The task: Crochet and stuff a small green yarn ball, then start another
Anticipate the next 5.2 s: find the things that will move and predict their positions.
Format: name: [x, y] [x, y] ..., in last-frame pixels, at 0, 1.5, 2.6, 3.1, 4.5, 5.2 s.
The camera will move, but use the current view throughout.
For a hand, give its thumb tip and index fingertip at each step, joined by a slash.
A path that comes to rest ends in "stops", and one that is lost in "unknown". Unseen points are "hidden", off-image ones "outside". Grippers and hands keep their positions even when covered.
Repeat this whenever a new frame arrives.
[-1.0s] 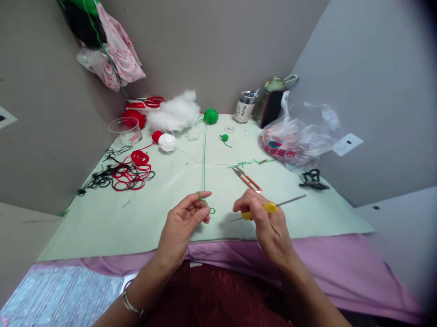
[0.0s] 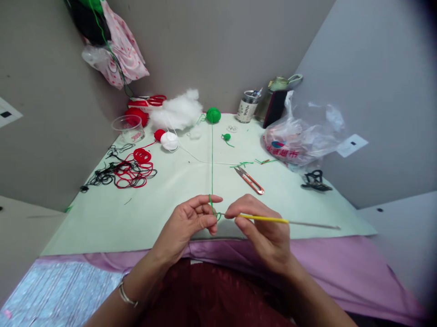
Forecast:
yellow-handled crochet hook: [272, 220] [262, 198] [289, 226] [281, 225] [281, 203] [276, 213]
green yarn crochet work in progress: [218, 216] [227, 212] [228, 217] [226, 214] [225, 208] [226, 208]
left hand: [221, 215]/[223, 199] [218, 208]/[220, 198] [213, 201]/[234, 197] [232, 210]/[229, 189] [230, 206]/[228, 189] [233, 210]/[229, 194]
right hand: [233, 217]/[224, 218] [242, 198]/[234, 204] [253, 219]/[244, 218] [241, 215]/[233, 214] [249, 205]/[237, 203] [241, 208]/[233, 207]

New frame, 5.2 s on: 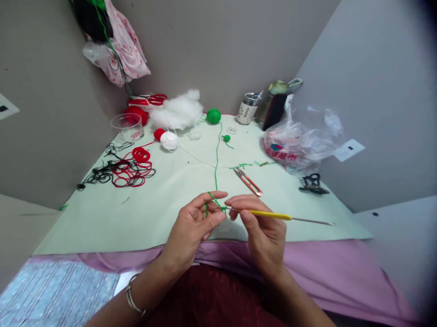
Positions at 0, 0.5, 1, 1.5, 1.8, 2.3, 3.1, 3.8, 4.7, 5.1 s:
yellow-handled crochet hook: [274, 215] [280, 209] [274, 216] [278, 213] [274, 210] [263, 239] [271, 205] [276, 206] [268, 204] [272, 198]
left hand: [231, 212]/[228, 195] [227, 208]/[225, 196] [229, 210]/[227, 195] [228, 209]/[225, 195] [231, 211]/[222, 185] [228, 208]/[224, 188] [229, 210]/[226, 191] [226, 211]/[225, 190] [227, 211]/[227, 196] [225, 208]/[226, 197]
right hand: [240, 210]/[231, 208] [253, 206]/[242, 207] [242, 208]/[232, 207] [246, 207]/[236, 207] [243, 205]/[233, 203] [234, 214]/[226, 207] [242, 204]/[233, 206] [248, 205]/[240, 205] [243, 204]/[234, 207] [249, 201]/[239, 205]

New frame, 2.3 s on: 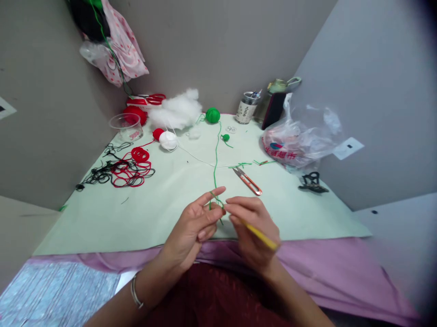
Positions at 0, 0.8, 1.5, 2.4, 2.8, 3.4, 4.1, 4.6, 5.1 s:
yellow-handled crochet hook: [263, 237] [270, 204] [275, 205] [267, 203] [272, 197] [262, 258] [267, 204] [276, 237] [265, 262]
right hand: [234, 213]/[226, 206] [242, 203]/[233, 204] [248, 203]/[239, 204] [242, 203]/[234, 205] [248, 199]/[238, 204] [231, 225]/[221, 219] [239, 203]/[229, 204] [238, 215]/[228, 212] [233, 226]/[221, 223]

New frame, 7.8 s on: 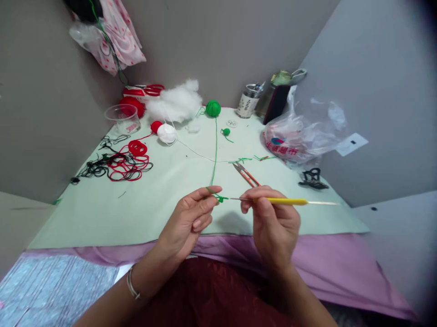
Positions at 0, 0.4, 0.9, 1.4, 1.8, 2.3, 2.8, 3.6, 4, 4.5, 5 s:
yellow-handled crochet hook: [287, 202] [278, 201] [286, 201] [281, 201] [279, 222] [239, 243] [272, 202] [277, 207] [279, 198] [272, 210] [281, 206]
green yarn crochet work in progress: [220, 199] [223, 207] [223, 204] [226, 209] [224, 206] [224, 203] [227, 207] [223, 205] [224, 207] [226, 209] [223, 204]
left hand: [224, 200]/[224, 191] [225, 201]/[225, 191] [228, 204]/[226, 188] [227, 206]/[221, 181] [227, 205]/[228, 189] [228, 202]/[226, 186] [230, 204]/[229, 191] [228, 204]/[227, 188] [228, 205]/[226, 192] [229, 204]/[226, 192] [226, 205]/[221, 181]
right hand: [252, 199]/[243, 199] [249, 202]/[238, 202] [253, 201]/[241, 202] [251, 203]/[238, 203] [242, 210]/[231, 205] [229, 214]/[217, 207] [242, 200]/[233, 200] [249, 202]/[237, 201] [251, 200]/[240, 202] [241, 204]/[231, 203] [252, 202]/[239, 199]

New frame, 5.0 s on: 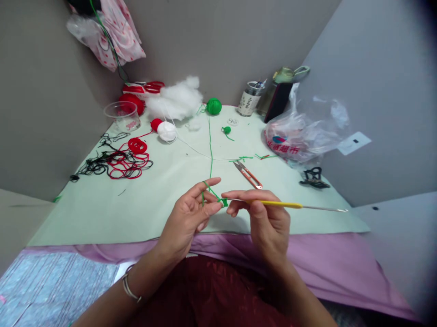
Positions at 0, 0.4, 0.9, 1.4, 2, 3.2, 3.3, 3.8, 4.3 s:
yellow-handled crochet hook: [283, 204] [280, 203] [243, 250] [276, 212] [282, 199] [278, 195] [278, 196] [278, 194] [281, 204]
green yarn crochet work in progress: [224, 203] [226, 208] [224, 206] [229, 207] [221, 203] [234, 206] [234, 206] [234, 208] [225, 203]
left hand: [227, 203]/[221, 179] [231, 207]/[225, 183] [227, 204]/[227, 186] [232, 205]/[228, 187] [224, 203]/[226, 194] [229, 210]/[233, 193] [229, 212]/[233, 194] [225, 221]/[234, 200] [226, 202]/[228, 192]
right hand: [253, 201]/[240, 197] [254, 201]/[240, 202] [227, 219]/[216, 211] [239, 206]/[229, 204] [259, 196]/[250, 198] [255, 194]/[248, 197] [256, 194]/[249, 196] [259, 194]/[251, 198] [250, 199]/[241, 198]

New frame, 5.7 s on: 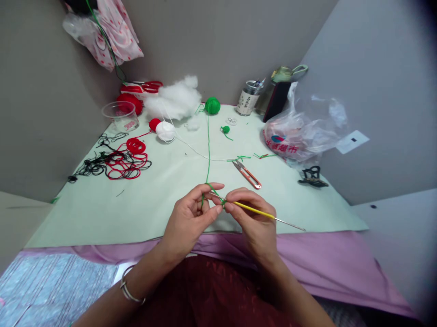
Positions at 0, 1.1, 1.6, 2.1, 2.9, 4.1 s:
yellow-handled crochet hook: [259, 213] [259, 209] [256, 207] [255, 205] [252, 203] [266, 196]
green yarn crochet work in progress: [223, 203] [222, 207] [223, 205] [222, 202] [220, 195] [221, 202]
left hand: [226, 203]/[224, 187] [217, 199]/[220, 184] [216, 201]/[217, 187] [216, 193]/[217, 187] [219, 194]/[212, 175] [223, 199]/[215, 172]
right hand: [223, 203]/[227, 202] [222, 204]/[227, 202] [223, 202]/[228, 200] [223, 199]/[228, 198] [221, 191]/[225, 190] [237, 194]/[229, 197]

